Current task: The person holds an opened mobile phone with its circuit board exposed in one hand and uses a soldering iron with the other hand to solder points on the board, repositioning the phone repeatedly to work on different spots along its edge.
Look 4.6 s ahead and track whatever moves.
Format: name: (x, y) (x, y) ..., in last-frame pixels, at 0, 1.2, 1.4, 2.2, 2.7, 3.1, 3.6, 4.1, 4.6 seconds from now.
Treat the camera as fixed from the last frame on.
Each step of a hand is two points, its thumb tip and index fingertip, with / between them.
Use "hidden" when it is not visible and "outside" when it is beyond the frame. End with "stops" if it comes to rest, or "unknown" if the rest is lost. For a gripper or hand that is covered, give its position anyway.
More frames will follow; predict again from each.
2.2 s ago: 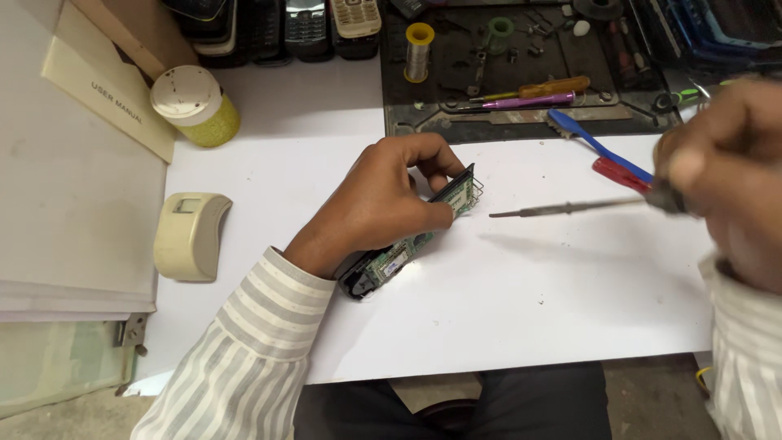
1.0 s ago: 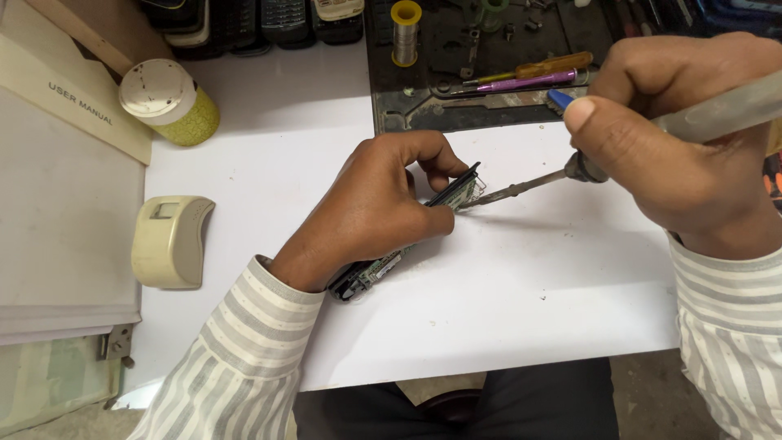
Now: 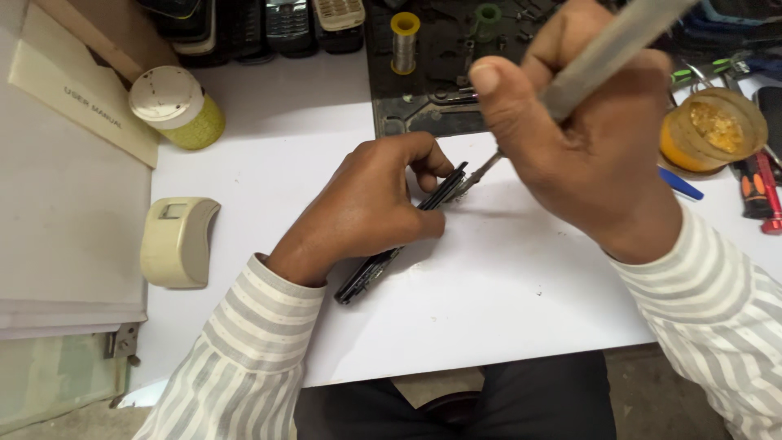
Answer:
opened black mobile phone with green circuit board: (402, 235) (398, 228) (398, 228) (399, 218) (398, 218) (398, 218) (398, 218) (398, 218) (392, 221)
grey-handled soldering iron: (525, 132) (535, 143) (535, 142) (600, 255) (578, 260) (575, 260) (571, 261) (570, 260) (559, 263)
left hand: (434, 227)/(441, 183) (425, 229)/(439, 177) (424, 228)/(436, 177) (416, 202)/(422, 140) (418, 204)/(422, 142) stops
right hand: (489, 71)/(553, 111) (532, 66)/(572, 110) (530, 64)/(575, 113) (592, 261)/(605, 232) (563, 276)/(581, 238) (558, 274)/(579, 239) (555, 275)/(572, 240) (553, 271)/(569, 239) (540, 272)/(556, 247)

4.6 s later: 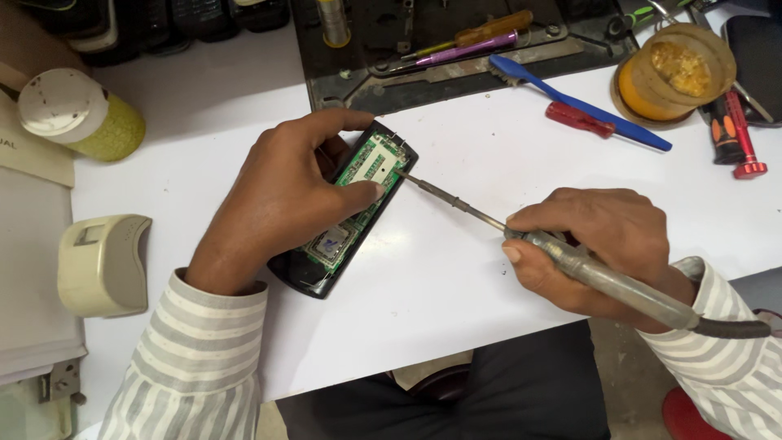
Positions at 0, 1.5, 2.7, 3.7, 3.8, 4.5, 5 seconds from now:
grey-handled soldering iron: (525, 237) (537, 226) (537, 235) (534, 238) (533, 240) (509, 263) (540, 250)
right hand: (506, 249)/(521, 220) (523, 236)/(533, 210) (523, 248)/(539, 217) (519, 244)/(529, 224) (518, 244)/(529, 226) (496, 265)/(506, 248) (525, 247)/(542, 229)

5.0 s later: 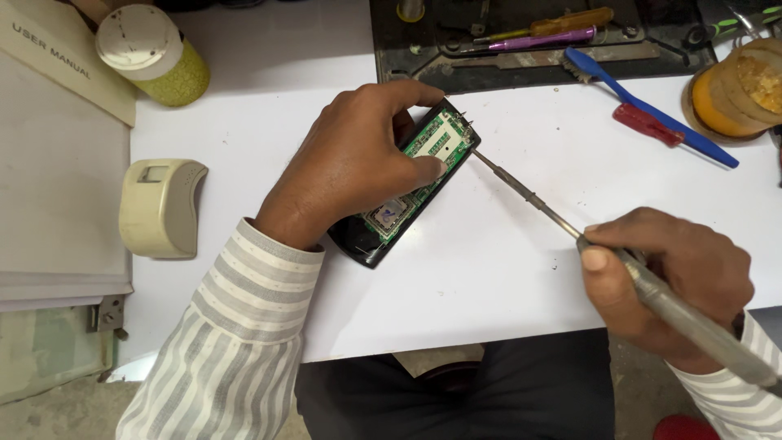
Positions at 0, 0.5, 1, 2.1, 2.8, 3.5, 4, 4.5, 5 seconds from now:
grey-handled soldering iron: (594, 251) (593, 236) (601, 224) (601, 226) (605, 209) (626, 181) (626, 179) (625, 178) (617, 195)
left hand: (431, 170)/(433, 99) (432, 171)/(434, 103) (430, 173)/(432, 105) (431, 173)/(431, 105) (430, 170)/(426, 111) (433, 174)/(424, 118) (438, 180)/(422, 121) stops
right hand: (580, 246)/(597, 230) (586, 237)/(605, 218) (597, 225)/(608, 209) (598, 225)/(606, 210) (610, 209)/(602, 188) (666, 157)/(626, 186) (663, 155)/(623, 191) (658, 149)/(630, 187) (635, 178)/(623, 198)

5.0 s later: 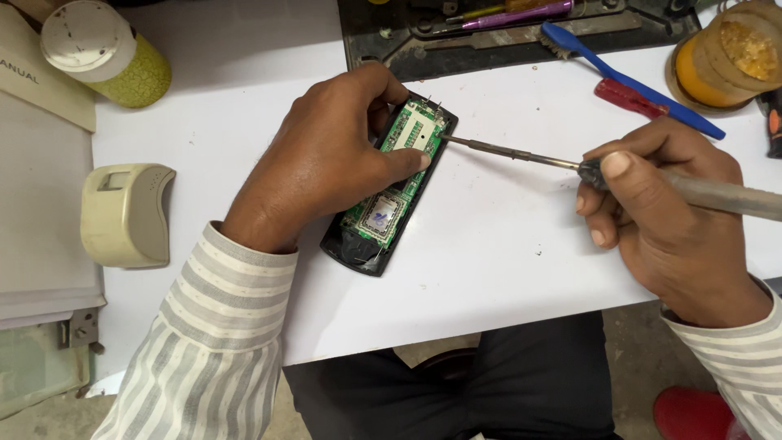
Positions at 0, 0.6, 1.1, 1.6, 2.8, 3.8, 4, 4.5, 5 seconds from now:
grey-handled soldering iron: (600, 172) (606, 153) (607, 154) (604, 162) (599, 176) (616, 171) (599, 194) (599, 200) (577, 246)
left hand: (418, 164)/(398, 112) (414, 165)/(397, 115) (416, 164)/(398, 113) (417, 165)/(400, 115) (405, 133)/(393, 95) (398, 130)/(389, 97) (385, 120)/(379, 81) (405, 128)/(376, 78) (412, 131)/(397, 93)
right hand: (617, 153)/(607, 175) (632, 114)/(609, 158) (629, 117)/(614, 163) (622, 134)/(616, 178) (612, 168)/(603, 165) (631, 179)/(631, 165) (653, 193)/(606, 173) (582, 213)/(606, 176) (570, 252)/(578, 221)

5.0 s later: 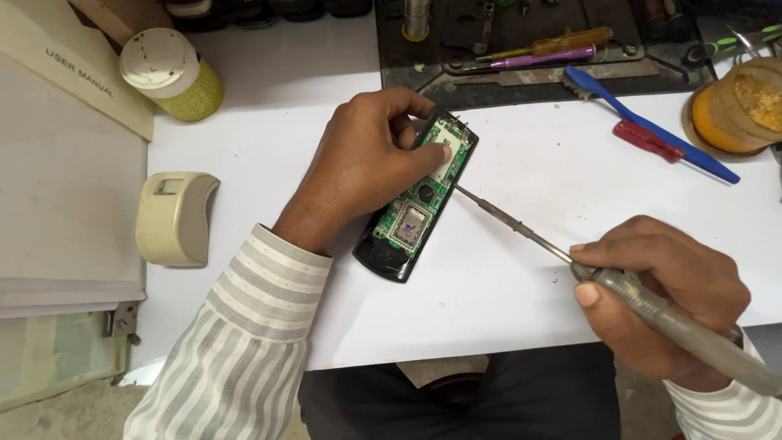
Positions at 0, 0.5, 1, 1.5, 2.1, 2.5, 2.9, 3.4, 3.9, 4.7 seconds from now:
grey-handled soldering iron: (589, 273) (578, 274) (572, 274) (573, 274) (571, 273) (571, 271) (569, 271) (568, 271) (577, 270) (576, 271)
right hand: (583, 277)/(591, 248) (570, 276)/(578, 250) (565, 278)/(571, 250) (564, 275)/(573, 249) (561, 275)/(574, 249) (561, 274)/(570, 246) (557, 277)/(567, 249) (556, 277)/(565, 248) (566, 271)/(577, 247) (565, 271)/(575, 248)

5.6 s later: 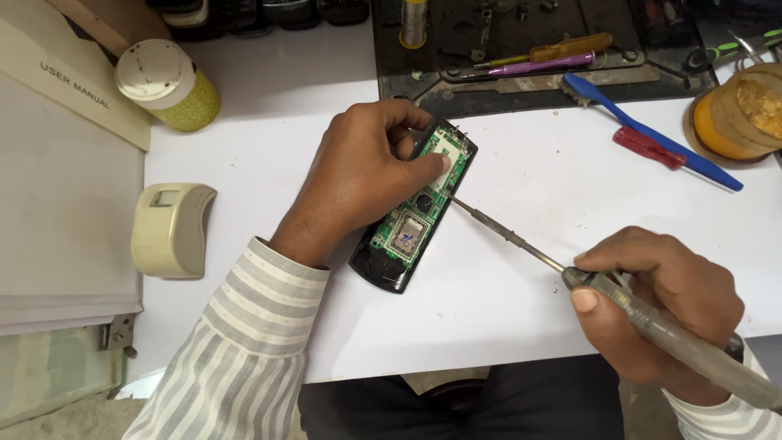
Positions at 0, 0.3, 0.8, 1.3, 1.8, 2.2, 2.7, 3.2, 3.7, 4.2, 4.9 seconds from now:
opened black mobile phone with green circuit board: (414, 207) (414, 207) (412, 207) (411, 203) (389, 212) (401, 219) (442, 200) (429, 210) (459, 198) (455, 209) (457, 210)
grey-handled soldering iron: (582, 281) (576, 278) (585, 271) (582, 227) (553, 265) (597, 266) (643, 254) (647, 252) (642, 259) (646, 280) (620, 305)
left hand: (437, 168)/(423, 134) (436, 167)/(424, 136) (437, 162)/(419, 116) (433, 138)/(406, 90) (364, 239)/(343, 197) (410, 289)/(365, 237) (386, 257)/(430, 151) (408, 250)/(422, 160) (460, 244)/(431, 167) (436, 264)/(395, 199) (438, 265)/(391, 196)
right hand: (575, 282)/(595, 255) (569, 280)/(590, 256) (588, 274)/(596, 254) (573, 243)/(595, 215) (538, 275)/(550, 246) (594, 282)/(602, 256) (647, 265)/(650, 246) (649, 254)/(655, 236) (639, 271)/(656, 242) (653, 285)/(653, 265) (617, 307)/(632, 287)

